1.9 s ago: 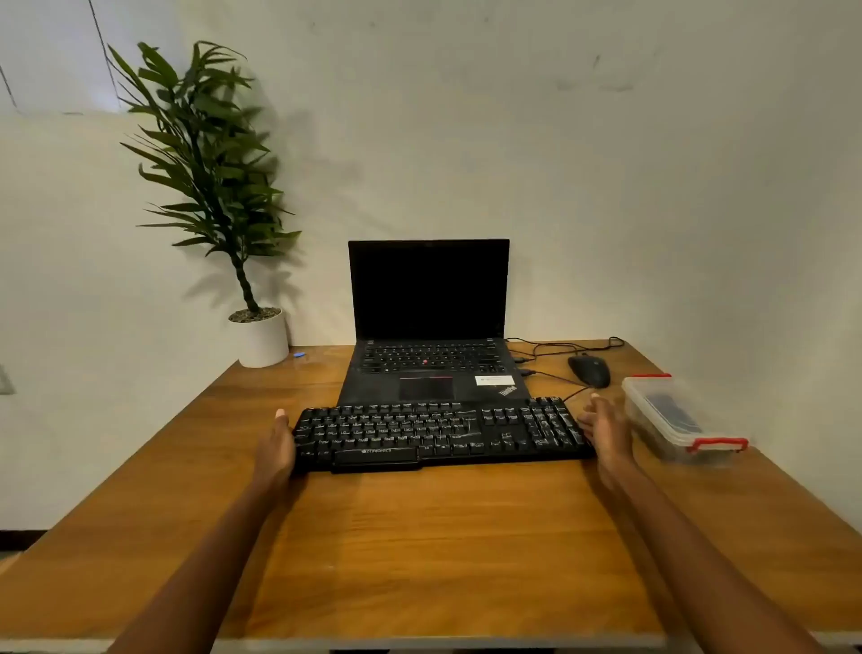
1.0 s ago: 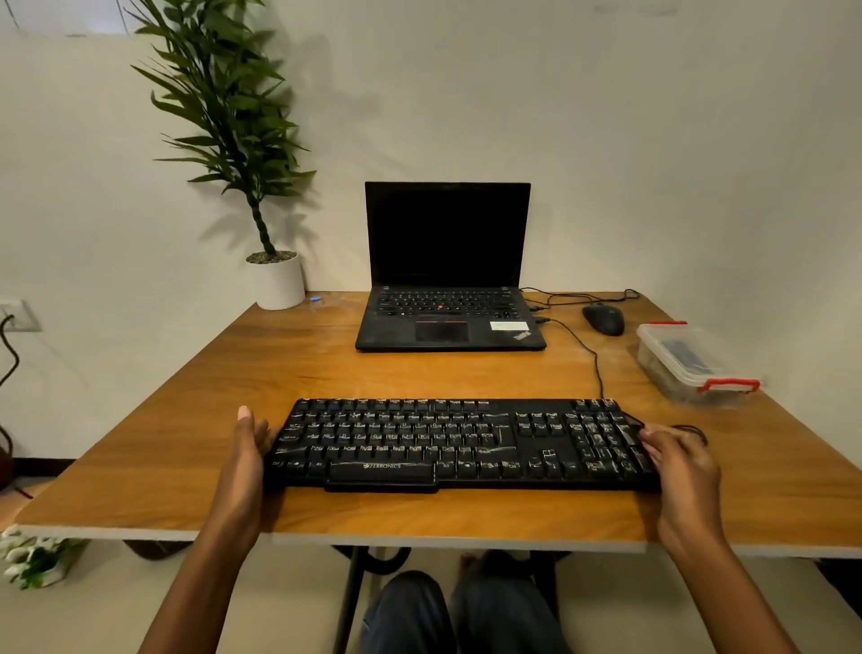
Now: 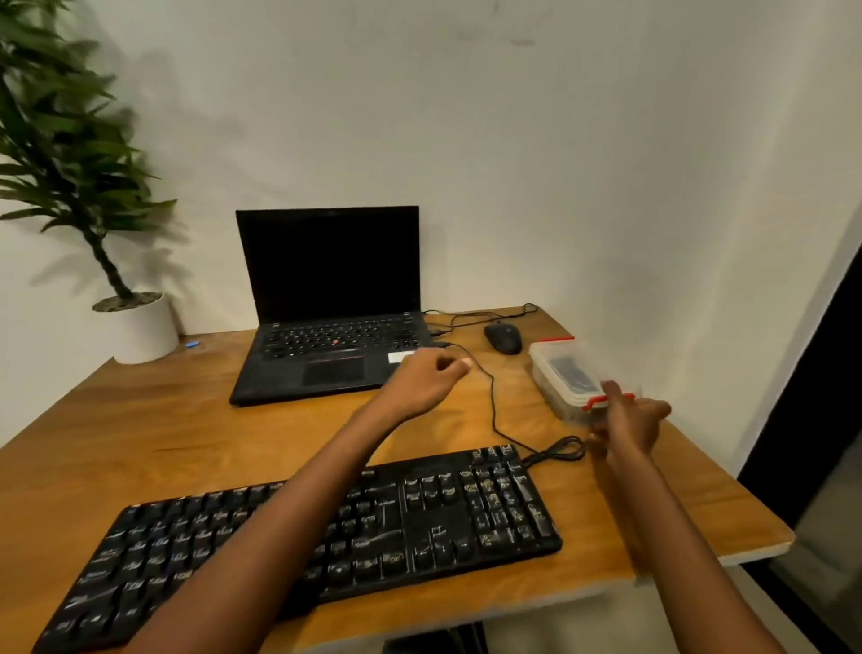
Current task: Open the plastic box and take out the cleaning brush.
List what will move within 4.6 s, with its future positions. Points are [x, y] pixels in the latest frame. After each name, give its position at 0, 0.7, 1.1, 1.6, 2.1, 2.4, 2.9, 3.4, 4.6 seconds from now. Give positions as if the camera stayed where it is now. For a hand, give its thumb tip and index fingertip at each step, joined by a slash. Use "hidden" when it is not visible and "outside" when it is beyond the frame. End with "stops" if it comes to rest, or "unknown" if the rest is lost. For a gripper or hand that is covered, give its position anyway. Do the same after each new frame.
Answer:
clear plastic box with red clips: [576, 391] [551, 396] [550, 398] [551, 407] [560, 418] [568, 412] [566, 414] [562, 420] [556, 417]
clear plastic lid: [578, 371] [553, 374] [553, 374] [553, 387] [567, 385] [628, 362] [627, 398] [620, 406] [620, 406]
black cleaning brush: hidden hidden hidden hidden hidden [560, 409] [560, 409] [558, 412] [433, 492]
left hand: [472, 358]/[472, 375] [500, 350]/[503, 365] [490, 349]/[492, 357] [485, 391]/[494, 388] [492, 389]/[508, 398] [510, 389]/[513, 381] [502, 397]/[512, 392] [491, 386]/[494, 376] [441, 494]/[424, 455]
right hand: [610, 376]/[638, 394] [607, 371]/[599, 375] [610, 383]/[600, 378] [614, 399]/[620, 421] [583, 425]/[575, 382] [661, 341]/[643, 363] [658, 397]/[648, 404] [559, 399]/[552, 387] [412, 519]/[450, 463]

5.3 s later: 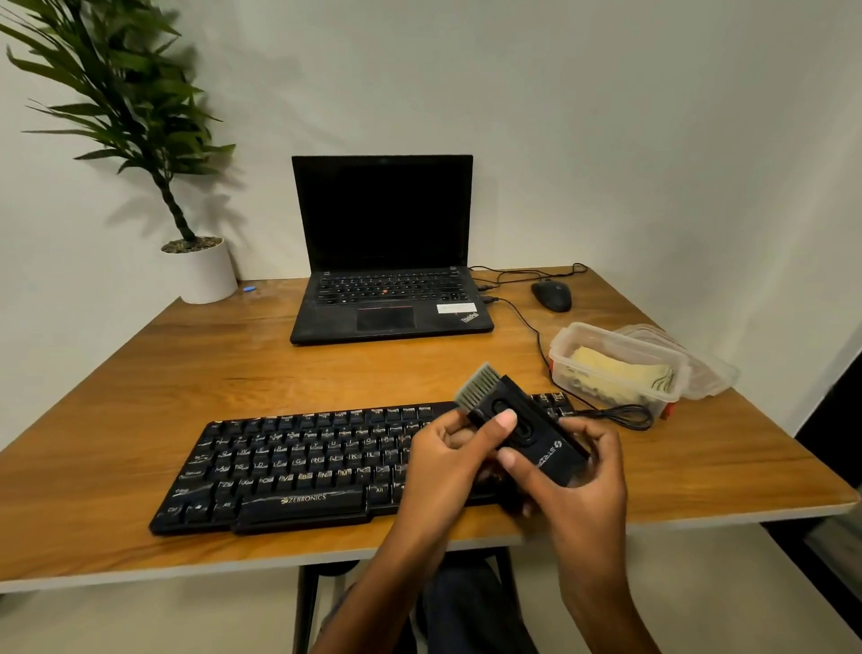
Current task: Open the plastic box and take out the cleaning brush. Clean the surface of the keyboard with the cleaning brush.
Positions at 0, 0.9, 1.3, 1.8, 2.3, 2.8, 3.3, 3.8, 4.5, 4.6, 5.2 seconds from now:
black cleaning brush: [525, 427] [657, 432] [605, 428] [593, 437] [602, 426] [581, 410] [587, 430] [575, 398] [565, 401] [567, 385] [570, 400]
left hand: [510, 416]/[511, 404] [460, 506]/[490, 376] [475, 496]/[480, 372] stops
right hand: [497, 456]/[557, 418] [655, 410]/[671, 396] [579, 405]/[592, 383] [573, 416]/[583, 392] [587, 401]/[604, 384] [558, 395]/[574, 372] [562, 398]/[573, 376] [553, 381]/[565, 359] [538, 379]/[550, 362] [541, 364]/[556, 348] [549, 375]/[560, 355]

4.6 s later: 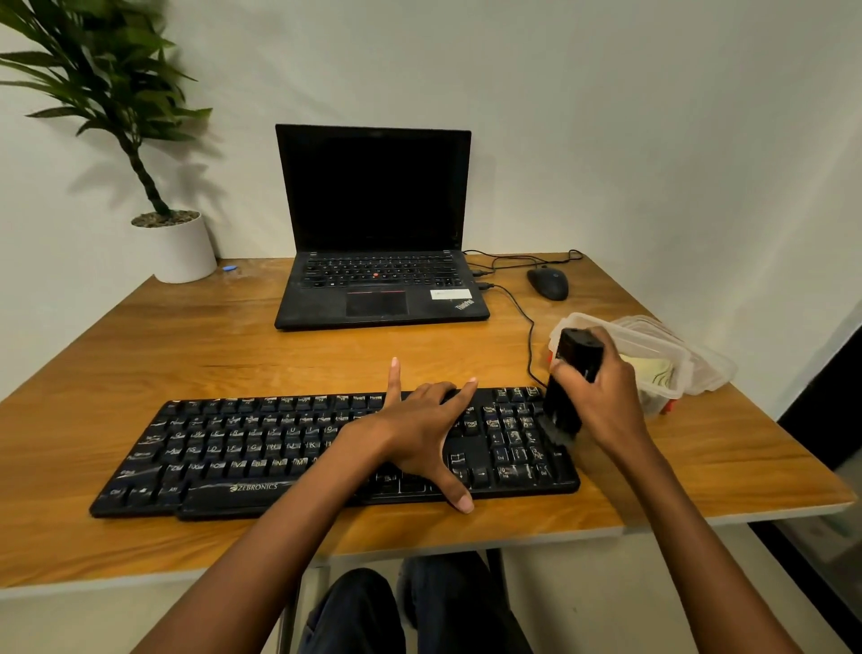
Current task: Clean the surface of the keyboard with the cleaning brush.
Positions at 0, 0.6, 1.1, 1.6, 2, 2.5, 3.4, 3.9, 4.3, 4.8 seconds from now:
black cleaning brush: [571, 382] [574, 397] [574, 389] [577, 370] [562, 360] [569, 384] [553, 363] [557, 344] [545, 351] [559, 350]
right hand: [544, 358]/[560, 342] [553, 370]/[564, 350] [554, 370]/[569, 347] [562, 347]/[576, 329] [545, 342]/[560, 322] [547, 359]/[562, 339] [533, 344]/[552, 326] [539, 325]/[555, 309] [529, 333]/[545, 315] [541, 332]/[560, 314]

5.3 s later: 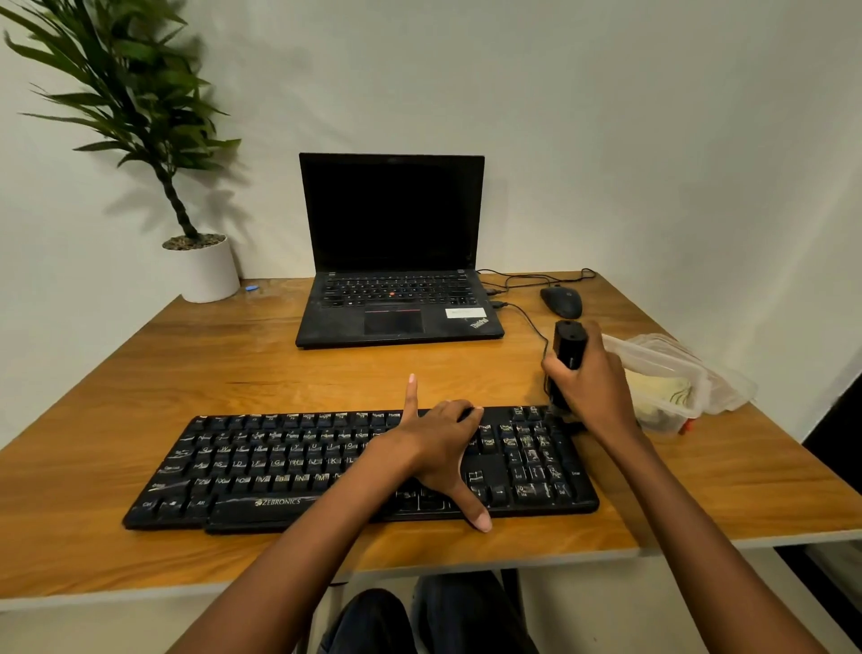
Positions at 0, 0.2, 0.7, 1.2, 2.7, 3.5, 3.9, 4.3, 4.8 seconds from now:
black cleaning brush: [566, 365] [557, 372] [550, 358] [548, 377] [537, 372] [517, 382] [523, 368] [559, 374] [579, 372]
right hand: [547, 352]/[566, 332] [537, 357]/[551, 338] [533, 343]/[550, 323] [529, 357]/[547, 340] [511, 370]/[521, 342] [512, 396]/[501, 371] [519, 382]/[505, 357] [549, 384]/[541, 359] [558, 359]/[574, 351]

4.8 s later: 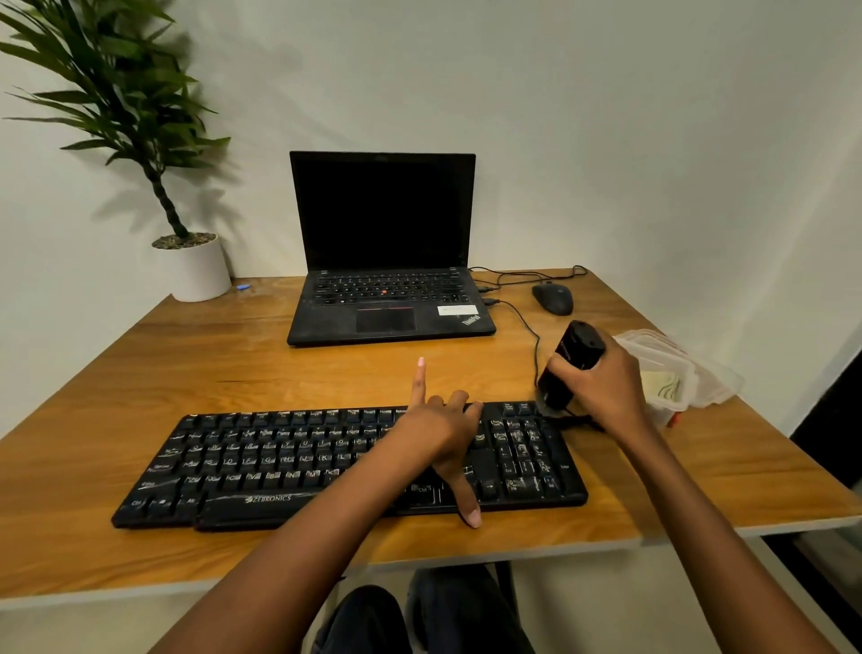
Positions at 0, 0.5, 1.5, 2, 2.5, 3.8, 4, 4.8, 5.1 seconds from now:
black cleaning brush: [568, 367] [588, 420] [600, 425] [579, 440] [580, 456] [613, 433] [614, 450] [558, 412] [560, 413]
right hand: [548, 355]/[564, 346] [561, 402]/[573, 397] [573, 404]/[586, 396] [548, 419]/[563, 406] [547, 427]/[561, 426] [579, 411]/[599, 405] [582, 419]/[597, 422] [532, 388]/[546, 390] [535, 395]/[547, 398]

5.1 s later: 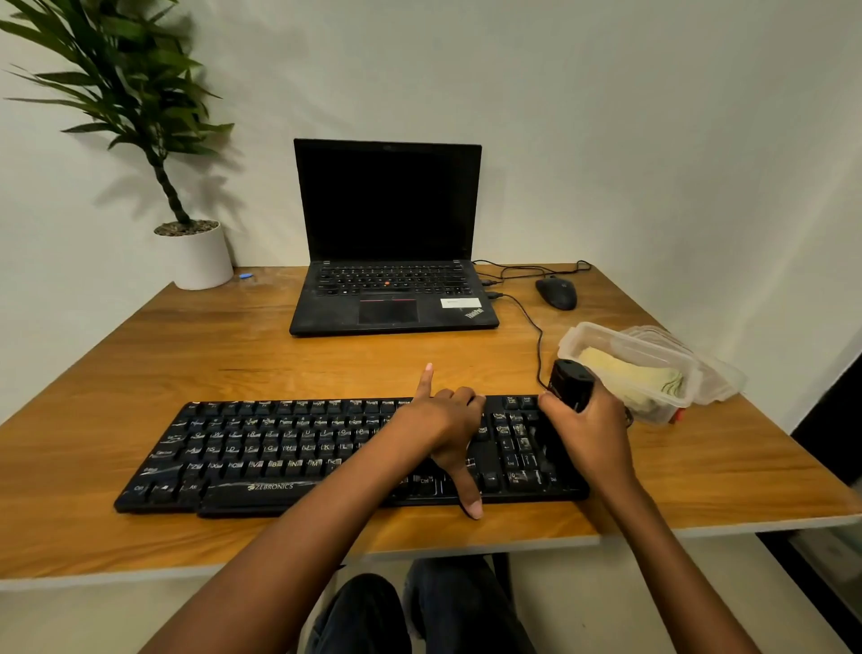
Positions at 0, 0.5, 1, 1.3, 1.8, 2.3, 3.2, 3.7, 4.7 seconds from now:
black cleaning brush: [564, 407] [561, 376] [556, 384] [552, 376] [547, 369] [586, 445] [556, 367] [539, 371] [544, 383]
right hand: [539, 389]/[551, 392] [539, 355]/[552, 354] [532, 368]/[551, 370] [532, 358]/[546, 354] [526, 349]/[544, 344] [557, 419]/[568, 418] [533, 350]/[546, 346] [519, 354]/[535, 348] [523, 366]/[537, 363]

